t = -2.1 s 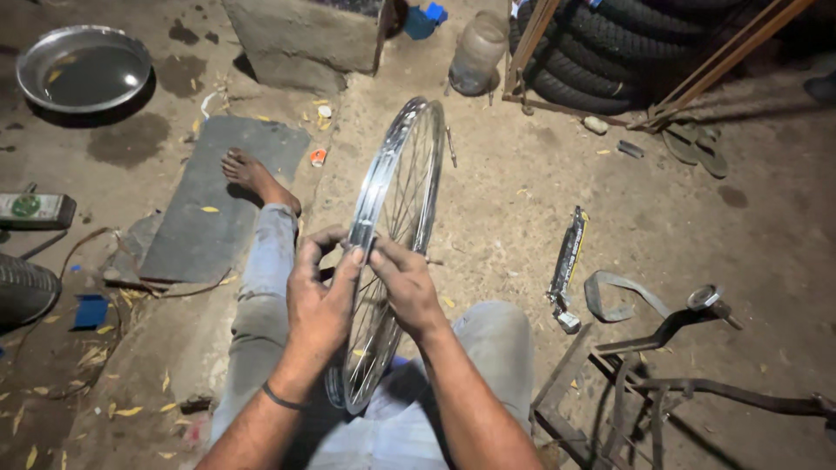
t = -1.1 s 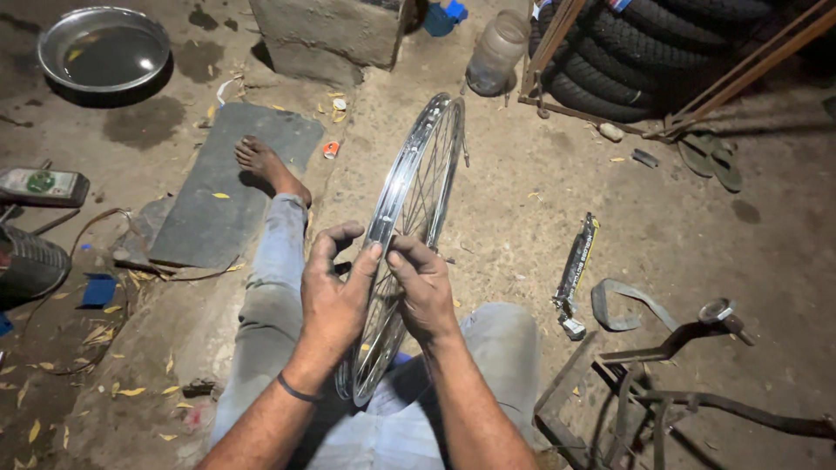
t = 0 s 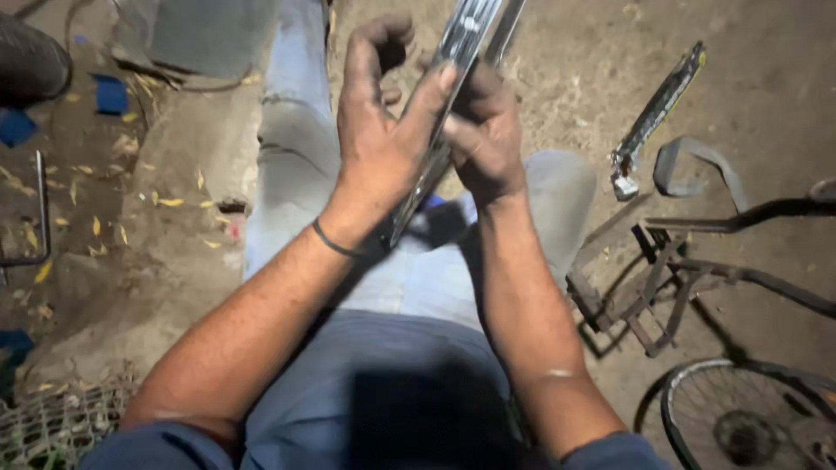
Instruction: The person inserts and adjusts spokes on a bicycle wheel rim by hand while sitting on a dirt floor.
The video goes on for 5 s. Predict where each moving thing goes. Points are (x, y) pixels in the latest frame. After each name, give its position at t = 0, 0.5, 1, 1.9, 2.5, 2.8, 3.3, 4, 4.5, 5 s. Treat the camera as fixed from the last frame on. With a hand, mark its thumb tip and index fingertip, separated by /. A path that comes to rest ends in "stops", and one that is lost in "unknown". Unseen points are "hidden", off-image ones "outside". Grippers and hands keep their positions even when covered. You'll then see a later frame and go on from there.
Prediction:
chrome spoked bicycle wheel: (460, 85) (468, 81) (466, 98) (466, 88) (463, 84) (463, 96) (455, 109) (451, 106) (458, 105) (456, 100)
left hand: (442, 79)/(399, 36) (446, 100)/(406, 56) (431, 123)/(401, 79) (440, 112)/(403, 67) (428, 111)/(393, 70) (424, 137)/(400, 110) (427, 126)/(428, 127) (418, 128)/(396, 75) (424, 131)/(390, 79) (423, 130)/(396, 95)
right hand: (448, 125)/(445, 70) (422, 99)/(438, 82) (420, 149)/(433, 123) (419, 121)/(445, 112) (403, 120)/(419, 101) (429, 133)/(444, 121) (451, 103)/(456, 87) (436, 133)/(418, 118) (414, 119)/(446, 98) (422, 126)/(436, 119)

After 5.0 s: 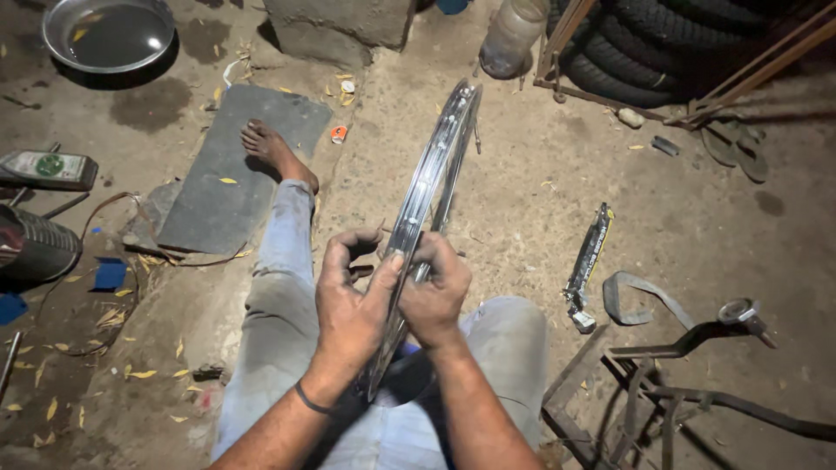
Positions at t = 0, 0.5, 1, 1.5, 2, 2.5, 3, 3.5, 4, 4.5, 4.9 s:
left hand: (394, 262)/(371, 238) (370, 258)/(352, 240) (375, 274)/(372, 251) (398, 275)/(372, 239) (377, 283)/(369, 280) (391, 299)/(386, 296) (405, 289)/(402, 287) (413, 275)/(408, 278) (399, 241)/(388, 232) (405, 249)/(388, 219) (402, 248)/(379, 217)
right hand: (394, 258)/(404, 252) (390, 278)/(393, 251) (376, 279)/(382, 250) (389, 265)/(407, 251) (404, 284)/(421, 254) (421, 276)/(416, 243) (400, 252)/(399, 221) (424, 245)/(436, 236) (419, 260)/(422, 240) (416, 252)/(396, 236) (409, 267)/(416, 244)

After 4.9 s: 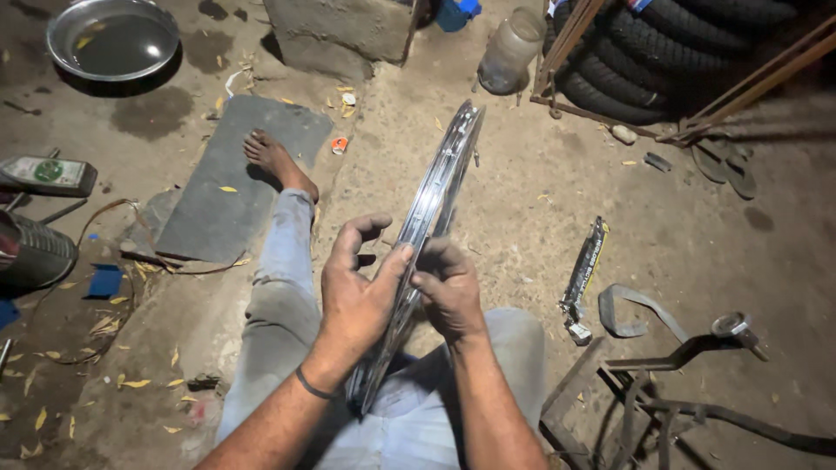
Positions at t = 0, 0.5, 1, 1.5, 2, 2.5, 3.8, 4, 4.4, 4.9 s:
small metal spoke key: hidden hidden hidden hidden (432, 270) (414, 253) hidden hidden hidden (428, 279)
left hand: (409, 254)/(386, 223) (404, 250)/(381, 222) (411, 253)/(387, 225) (406, 251)/(382, 222) (385, 297)/(384, 301) (394, 242)/(383, 241) (392, 263)/(378, 239) (405, 266)/(378, 235) (399, 256)/(374, 230) (405, 262)/(373, 231)
right hand: (413, 273)/(420, 251) (402, 261)/(420, 251) (403, 252)/(415, 245) (390, 254)/(403, 244) (420, 272)/(430, 268) (415, 270)/(414, 250) (404, 281)/(399, 252) (385, 262)/(385, 245) (406, 277)/(418, 269) (408, 264)/(418, 255)

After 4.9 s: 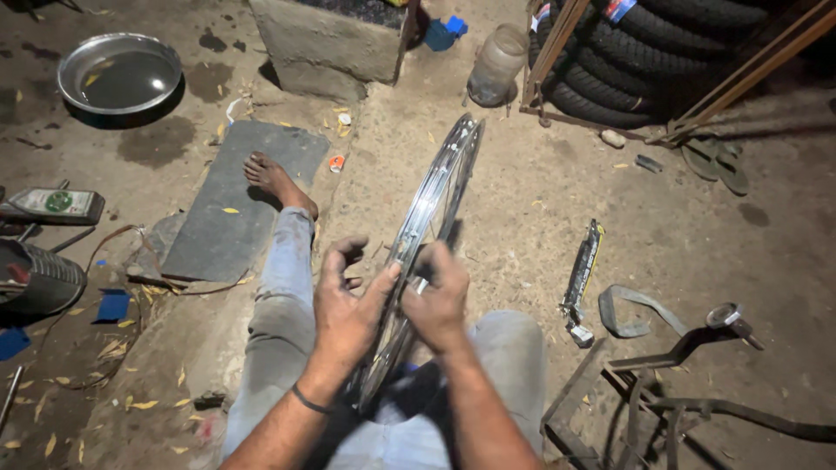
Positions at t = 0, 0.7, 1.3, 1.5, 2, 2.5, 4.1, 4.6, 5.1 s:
chrome spoked bicycle wheel: (415, 261) (413, 254) (410, 268) (414, 260) (417, 269) (401, 255) hidden hidden (429, 248)
left hand: (394, 268)/(363, 238) (384, 305)/(375, 294) (396, 276)/(392, 279) (398, 274)/(394, 277) (405, 286)/(403, 262) (381, 261)/(378, 234) unknown
right hand: (398, 270)/(408, 261) (398, 294)/(384, 249) (420, 272)/(424, 261) (419, 262)/(427, 249) (425, 272)/(434, 262) (393, 281)/(387, 262) unknown

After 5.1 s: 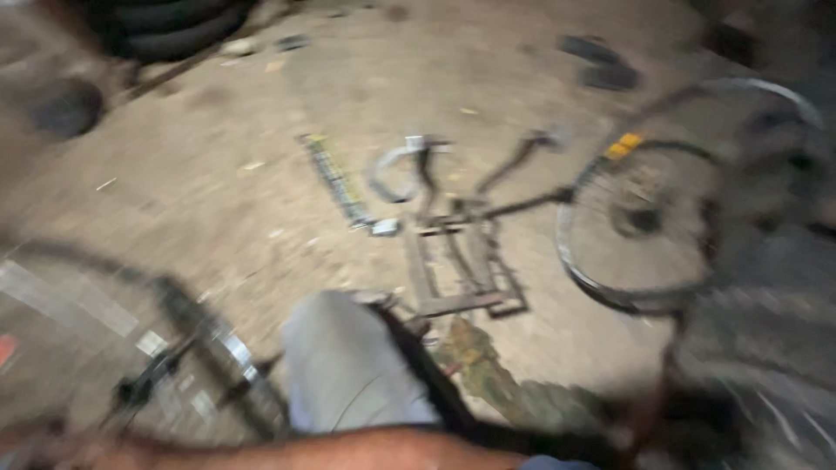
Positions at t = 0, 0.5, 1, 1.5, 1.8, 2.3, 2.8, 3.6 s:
chrome spoked bicycle wheel: (146, 379) (93, 431) (72, 442) (58, 443) (70, 435) (61, 437) (58, 444) (71, 440)
small metal spoke key: hidden hidden (96, 461) (99, 452) (92, 464) outside outside hidden
left hand: (168, 440)/(137, 429) outside outside outside outside outside outside outside
right hand: outside outside/(77, 463) outside/(76, 459) (122, 452)/(90, 440) outside outside/(66, 464) outside/(72, 468) outside

